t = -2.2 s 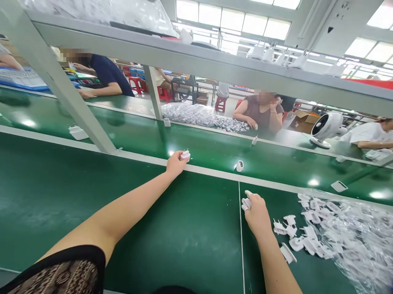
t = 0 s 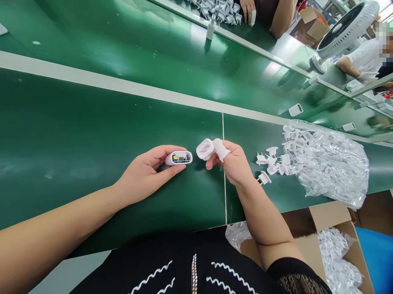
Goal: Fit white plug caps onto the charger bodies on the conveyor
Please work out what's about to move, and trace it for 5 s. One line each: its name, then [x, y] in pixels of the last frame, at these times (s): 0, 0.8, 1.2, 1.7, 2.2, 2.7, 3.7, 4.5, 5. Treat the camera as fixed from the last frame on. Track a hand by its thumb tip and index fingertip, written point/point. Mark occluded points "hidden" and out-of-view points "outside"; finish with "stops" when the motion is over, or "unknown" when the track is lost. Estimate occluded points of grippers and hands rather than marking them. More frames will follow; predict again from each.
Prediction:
white charger body: [179, 158] [173, 163] [173, 164] [173, 164] [171, 166] [168, 167] [170, 170] [155, 163] [150, 174]
white two-pin plug cap: [205, 149] [189, 158] [188, 161] [187, 162] [185, 163] [180, 165] [186, 169] [176, 161] [164, 182]
left hand: [189, 166]/[186, 154] [184, 168]/[190, 157] [184, 169]/[190, 159] [184, 170]/[191, 159] [183, 172]/[188, 162] [180, 170]/[186, 163] [179, 174]/[184, 171] [175, 171]/[184, 157] [156, 171]/[179, 170]
right hand: [205, 140]/[203, 152] [194, 161]/[189, 156] [194, 164]/[190, 163] [198, 163]/[192, 162] [196, 164]/[194, 168] [193, 163]/[187, 166] [181, 172]/[181, 163] [184, 168]/[184, 155] [182, 179]/[173, 176]

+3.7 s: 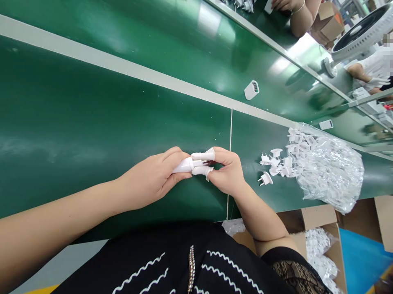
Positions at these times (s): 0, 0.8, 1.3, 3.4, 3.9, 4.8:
white charger body: [182, 167] [176, 160] [173, 171] outside stops
white charger body: [251, 90] [251, 90] [251, 90] [251, 90] [185, 109] [190, 155]
white two-pin plug cap: [197, 166] [192, 159] [180, 179] outside outside hidden
white two-pin plug cap: hidden hidden hidden [257, 165] [242, 152] [213, 153]
left hand: [186, 169]/[190, 166] [186, 167]/[195, 153] [166, 165]/[189, 166] [175, 54]/[117, 3] [199, 113]/[183, 100] [197, 161]/[196, 152]
right hand: [189, 168]/[189, 158] [193, 164]/[195, 151] [190, 175]/[185, 173] [252, 171]/[260, 155] [251, 151]/[237, 138] [209, 158]/[212, 144]

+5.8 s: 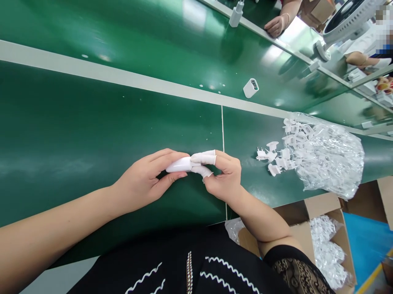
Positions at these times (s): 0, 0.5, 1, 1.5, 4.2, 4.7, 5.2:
white two-pin plug cap: [195, 164] [195, 160] [193, 165] [190, 156] hidden hidden hidden
left hand: [183, 171]/[191, 163] [189, 165]/[188, 160] [185, 173]/[188, 163] [186, 166]/[183, 154] unknown
right hand: [193, 164]/[188, 165] [187, 168]/[190, 144] [182, 177]/[193, 158] [187, 172]/[198, 138] unknown

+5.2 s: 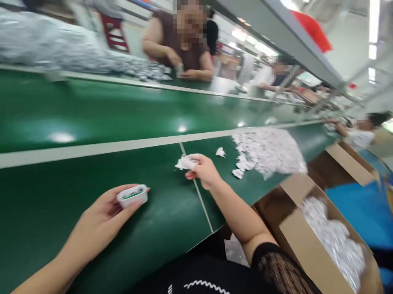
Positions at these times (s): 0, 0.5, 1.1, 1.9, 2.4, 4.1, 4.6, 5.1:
white charger body: hidden [118, 203] [121, 205] [123, 207] [125, 209] [84, 241] [73, 213] [65, 106]
white two-pin plug cap: [184, 163] [144, 189] [145, 197] [142, 199] [144, 201] hidden [115, 172] [74, 102]
right hand: [177, 161]/[184, 158] [137, 188]/[144, 175] [146, 197]/[138, 193] [148, 198]/[141, 197] [150, 200]/[140, 202] unknown

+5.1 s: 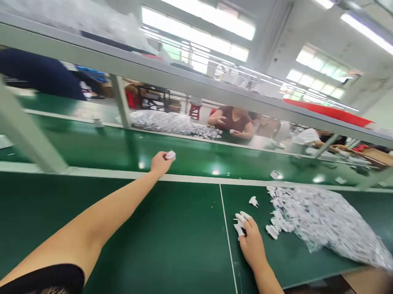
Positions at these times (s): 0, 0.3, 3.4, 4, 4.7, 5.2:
white charger body: [170, 156] [162, 157] [77, 158] [77, 158] [77, 158] hidden
white charger body: [276, 175] [276, 175] [276, 175] [276, 175] [276, 175] [213, 169]
white two-pin plug cap: [173, 154] [167, 154] hidden hidden [82, 157] hidden
white two-pin plug cap: [240, 224] [239, 223] hidden hidden [233, 244] [240, 236]
left hand: [176, 154]/[172, 153] [169, 152]/[163, 151] unknown

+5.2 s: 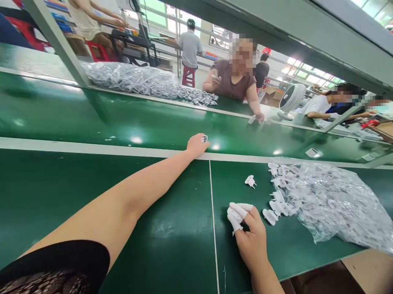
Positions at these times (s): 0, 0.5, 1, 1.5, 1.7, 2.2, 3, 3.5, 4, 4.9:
white charger body: [204, 140] [149, 222] [153, 211] [151, 213] [151, 214] [151, 215] [153, 220] [145, 210] [148, 219] [135, 228]
white two-pin plug cap: [235, 216] [212, 201] [177, 205] [167, 212] [167, 213] [166, 214] [171, 216] [164, 208] [161, 224] [150, 232]
left hand: [211, 142]/[207, 138] [168, 224]/[168, 207] [164, 216]/[168, 203] [165, 220]/[172, 208] [165, 221]/[172, 209] [164, 224]/[172, 211] [164, 224]/[173, 216] [163, 215]/[167, 205] [156, 231]/[171, 207] [138, 203]/[169, 216]
right hand: [231, 216]/[227, 206] [205, 199]/[209, 190] [172, 208]/[179, 195] [172, 216]/[171, 209] [172, 216]/[170, 209] [172, 216]/[170, 212] [177, 215]/[171, 214] [165, 221]/[167, 200] [173, 218]/[161, 210] [172, 226]/[153, 221]

